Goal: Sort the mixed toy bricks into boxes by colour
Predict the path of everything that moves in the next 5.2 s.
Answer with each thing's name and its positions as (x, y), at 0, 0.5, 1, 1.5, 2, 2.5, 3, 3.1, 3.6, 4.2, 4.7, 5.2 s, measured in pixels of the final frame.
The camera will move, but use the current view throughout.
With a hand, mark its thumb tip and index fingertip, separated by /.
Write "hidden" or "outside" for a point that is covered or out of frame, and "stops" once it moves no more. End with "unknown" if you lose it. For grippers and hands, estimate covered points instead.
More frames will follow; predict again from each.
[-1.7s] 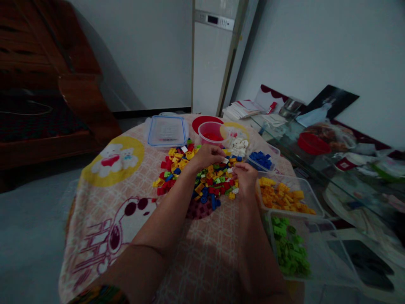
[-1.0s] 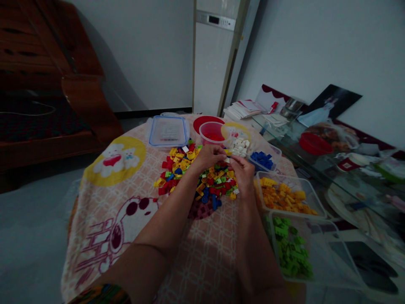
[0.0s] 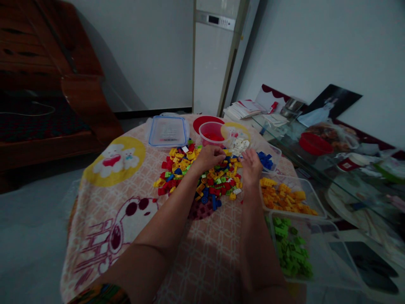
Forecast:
small white brick: hidden hidden hidden hidden (235, 165) (242, 156) hidden hidden hidden hidden hidden hidden
left hand: (223, 158)/(225, 159) (240, 192)/(244, 184) (223, 167)/(229, 165) (217, 159)/(222, 155) stops
right hand: (240, 159)/(245, 150) (253, 161)/(251, 156) (246, 162)/(242, 159) (230, 175)/(230, 177) (233, 167)/(233, 167) (240, 159)/(240, 156) (238, 164)/(235, 163) (233, 170)/(229, 171) (224, 178)/(226, 175) (223, 176)/(224, 175) (231, 167)/(231, 169) (241, 155)/(243, 148)

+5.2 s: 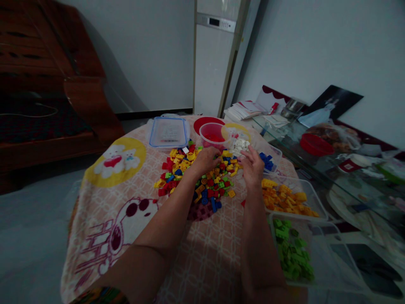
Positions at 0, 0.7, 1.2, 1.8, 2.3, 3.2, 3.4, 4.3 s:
left hand: (218, 160)/(220, 157) (218, 159)/(220, 156) (218, 159)/(221, 157) (213, 152)/(216, 152) (174, 126)/(178, 128) (170, 124)/(174, 127) (172, 125)/(176, 127) (181, 125)/(184, 127)
right hand: (241, 156)/(243, 149) (230, 174)/(230, 174) (230, 173)/(229, 174) (238, 158)/(238, 154) (186, 193)/(181, 191) (227, 176)/(222, 170) (233, 172)/(228, 168) (226, 176)/(228, 177)

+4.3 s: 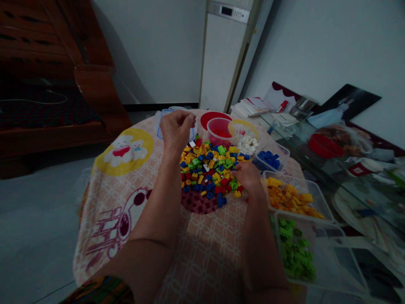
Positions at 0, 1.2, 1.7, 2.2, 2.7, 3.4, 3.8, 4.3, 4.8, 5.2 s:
small blue brick: hidden (239, 167) (246, 159) hidden hidden hidden hidden hidden hidden hidden
left hand: (191, 117)/(194, 120) (194, 118)/(197, 120) (194, 118)/(197, 121) (196, 120)/(198, 123) (171, 135)/(174, 133) (203, 166)/(198, 154) (199, 180)/(194, 164) (204, 172)/(202, 158) (192, 157)/(191, 149) (186, 145)/(187, 141)
right hand: (231, 172)/(233, 173) (237, 168)/(237, 162) (241, 161)/(243, 159) (258, 157)/(265, 151) (237, 159)/(234, 156) (245, 160)/(242, 156) stops

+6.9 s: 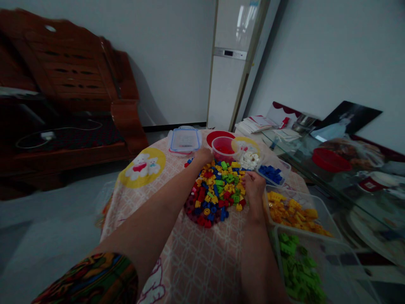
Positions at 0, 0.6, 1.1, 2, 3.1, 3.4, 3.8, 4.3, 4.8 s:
square white brick: (195, 162) (195, 162) (195, 162) (199, 167) hidden hidden (207, 170) stops
small blue brick: hidden hidden hidden hidden hidden hidden (233, 176) (233, 177) (260, 175)
left hand: (212, 155)/(208, 155) (216, 159)/(213, 162) (235, 172)/(232, 166) (197, 163)/(200, 161) (220, 166)/(224, 166) (207, 168)/(211, 165) (201, 169)/(205, 165) stops
right hand: (246, 174)/(242, 173) (248, 174)/(244, 172) (250, 174)/(247, 173) (250, 175)/(246, 173) (249, 175)/(245, 173) (250, 174)/(245, 173) (243, 175)/(241, 173) (233, 179)/(232, 175) (265, 175)/(272, 169)

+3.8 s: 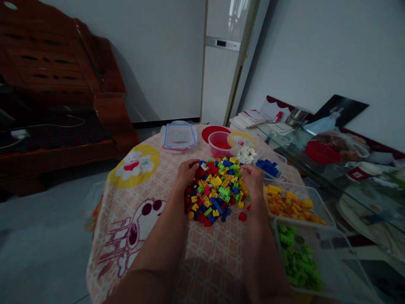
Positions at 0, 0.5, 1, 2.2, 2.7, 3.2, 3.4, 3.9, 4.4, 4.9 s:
small blue brick: (231, 171) (231, 172) (257, 169) hidden hidden hidden hidden hidden hidden hidden
small blue brick: hidden hidden hidden hidden (233, 175) (257, 167) hidden hidden hidden hidden
left hand: (198, 165)/(201, 161) (199, 166)/(203, 163) (200, 165)/(203, 162) (208, 165)/(208, 166) stops
right hand: (241, 170)/(238, 168) (231, 175)/(229, 170) (263, 168)/(269, 163) (230, 173)/(231, 173) (232, 175)/(229, 176) (259, 167)/(258, 163) (267, 168)/(273, 164) (265, 165)/(270, 154) (277, 161)/(271, 165) (263, 165)/(265, 175)

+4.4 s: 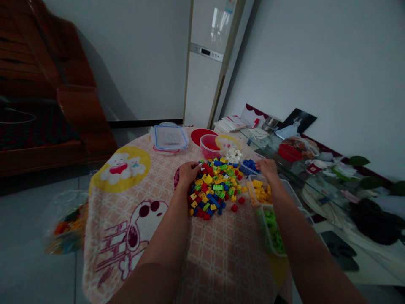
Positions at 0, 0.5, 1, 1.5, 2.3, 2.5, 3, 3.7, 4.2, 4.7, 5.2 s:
small blue brick: hidden hidden hidden hidden hidden hidden hidden hidden (228, 183) (249, 162) hidden
right hand: (260, 160)/(255, 164) (248, 164)/(250, 172) (251, 163)/(250, 169) (247, 168)/(248, 173) (240, 178)/(239, 179) (242, 177)/(240, 179) (241, 179)/(238, 179) (236, 175)/(232, 176) (227, 186)/(224, 184) (248, 166)/(252, 160) (233, 171)/(229, 172)

